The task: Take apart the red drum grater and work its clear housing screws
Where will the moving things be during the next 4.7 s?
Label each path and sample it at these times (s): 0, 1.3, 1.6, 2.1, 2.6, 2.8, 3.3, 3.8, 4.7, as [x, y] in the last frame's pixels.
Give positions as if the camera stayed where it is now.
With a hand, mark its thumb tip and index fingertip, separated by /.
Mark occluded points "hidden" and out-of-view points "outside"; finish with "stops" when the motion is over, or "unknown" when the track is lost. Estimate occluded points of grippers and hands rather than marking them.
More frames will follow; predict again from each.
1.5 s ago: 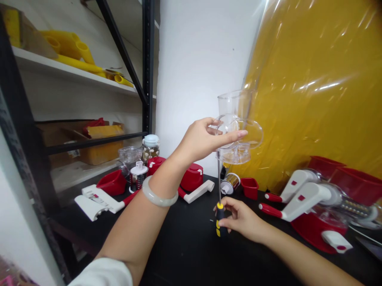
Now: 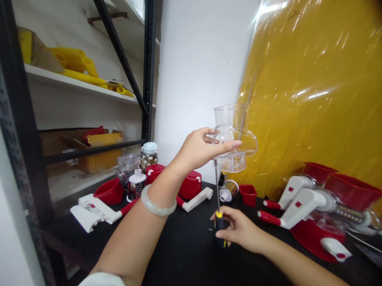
right hand: [215, 239]/[211, 222] [215, 242]/[208, 221] [217, 234]/[208, 217] [218, 235]/[207, 213] [217, 232]/[208, 216] [215, 239]/[217, 222] [215, 237]/[214, 221] [215, 235]/[215, 219] [214, 233]/[217, 220]

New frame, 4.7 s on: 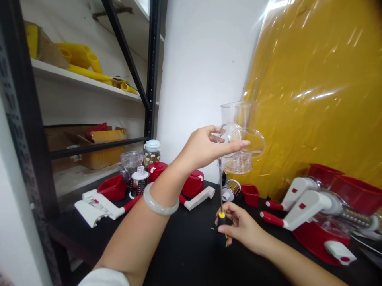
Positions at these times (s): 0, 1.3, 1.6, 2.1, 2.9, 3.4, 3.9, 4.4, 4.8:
clear plastic grater housing: [239, 141] [220, 165] [222, 177] [214, 173] [208, 172] [208, 173] stops
black and yellow screwdriver: [222, 214] [279, 205] [282, 206] [277, 217] [263, 227] stops
left hand: [249, 144]/[226, 135] [223, 175]/[214, 163] [225, 183]/[214, 176] [216, 173]/[209, 176] [210, 168]/[208, 172] [210, 168]/[208, 172] [212, 170]/[210, 174] stops
right hand: [217, 232]/[220, 218] [275, 204]/[269, 210] [277, 205]/[272, 207] [272, 220]/[271, 219] [262, 230]/[266, 233] [262, 230]/[266, 231] stops

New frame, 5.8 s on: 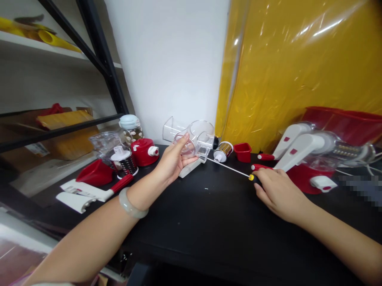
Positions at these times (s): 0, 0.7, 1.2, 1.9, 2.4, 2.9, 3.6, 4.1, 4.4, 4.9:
black and yellow screwdriver: [251, 177] [248, 177] [243, 179] [243, 181] [241, 182] [240, 184] [240, 186] [240, 190] [240, 190] [241, 193]
left hand: [190, 133]/[190, 140] [190, 133]/[191, 140] [189, 132]/[187, 137] [191, 133]/[188, 140] [190, 133]/[189, 140] [190, 133]/[187, 141] [190, 134]/[185, 141] [190, 133]/[183, 141] stops
right hand: [253, 183]/[253, 180] [251, 185]/[250, 177] [249, 186]/[243, 177] [248, 185]/[240, 183] [248, 185]/[238, 179] [242, 192]/[238, 185] [240, 189]/[238, 187] [241, 196]/[245, 195] [241, 190]/[236, 191] [239, 198]/[244, 194]

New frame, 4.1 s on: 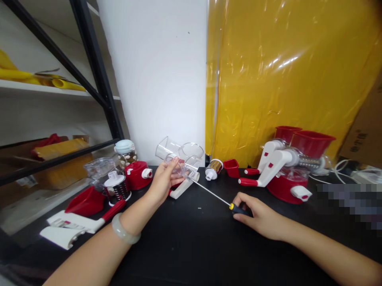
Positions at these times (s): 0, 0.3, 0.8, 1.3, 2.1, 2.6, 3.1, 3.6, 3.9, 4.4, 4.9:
right hand: [233, 213]/[237, 211] [231, 207]/[228, 209] [231, 216]/[236, 211] [232, 209]/[228, 201] [240, 211]/[234, 200] [249, 223]/[254, 217] [255, 224]/[257, 219] [257, 226]/[253, 222] [255, 230]/[256, 217] stops

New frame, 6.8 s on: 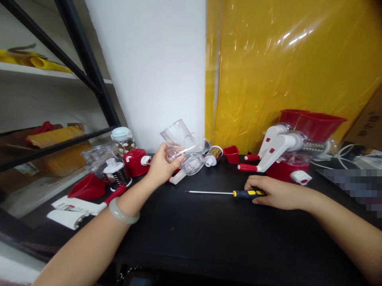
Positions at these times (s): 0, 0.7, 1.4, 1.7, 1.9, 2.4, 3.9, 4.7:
clear plastic grater housing: [186, 149] [197, 153] [190, 155] [188, 153] [188, 152] [185, 152] [195, 154] [189, 156]
black and yellow screwdriver: [235, 194] [230, 196] [227, 193] [227, 192] [215, 195] stops
left hand: [186, 155]/[176, 146] [187, 153]/[191, 156] [187, 150]/[189, 154] [194, 155]/[185, 154] [195, 156]/[182, 153] [195, 155]/[182, 154] [196, 172]/[187, 147] [194, 157]/[188, 155]
right hand: [254, 203]/[249, 197] [249, 203]/[243, 198] [241, 200]/[236, 190] [239, 194]/[232, 183] [231, 174]/[238, 140] [192, 179]/[200, 144] [222, 154]/[205, 157] [206, 175]/[215, 148]

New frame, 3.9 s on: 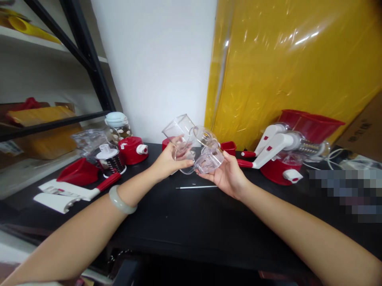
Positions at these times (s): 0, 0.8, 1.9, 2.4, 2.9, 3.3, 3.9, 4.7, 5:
clear plastic grater housing: [194, 145] [188, 147] [192, 151] [192, 152] [193, 153] [197, 154] [192, 146] [193, 148] [195, 150]
left hand: [194, 164]/[185, 138] [193, 148]/[187, 147] [193, 147]/[196, 154] [195, 148]/[197, 156] [196, 150]/[199, 157] [197, 151]/[199, 159] [193, 160]/[185, 139] [194, 159]/[185, 139] [198, 161]/[188, 142]
right hand: [221, 148]/[204, 150] [204, 167]/[214, 141] [206, 167]/[215, 139] [207, 167]/[214, 139] [208, 168]/[214, 142] [215, 164]/[216, 138] [218, 164]/[221, 138] [203, 173]/[209, 144] [204, 174]/[212, 144]

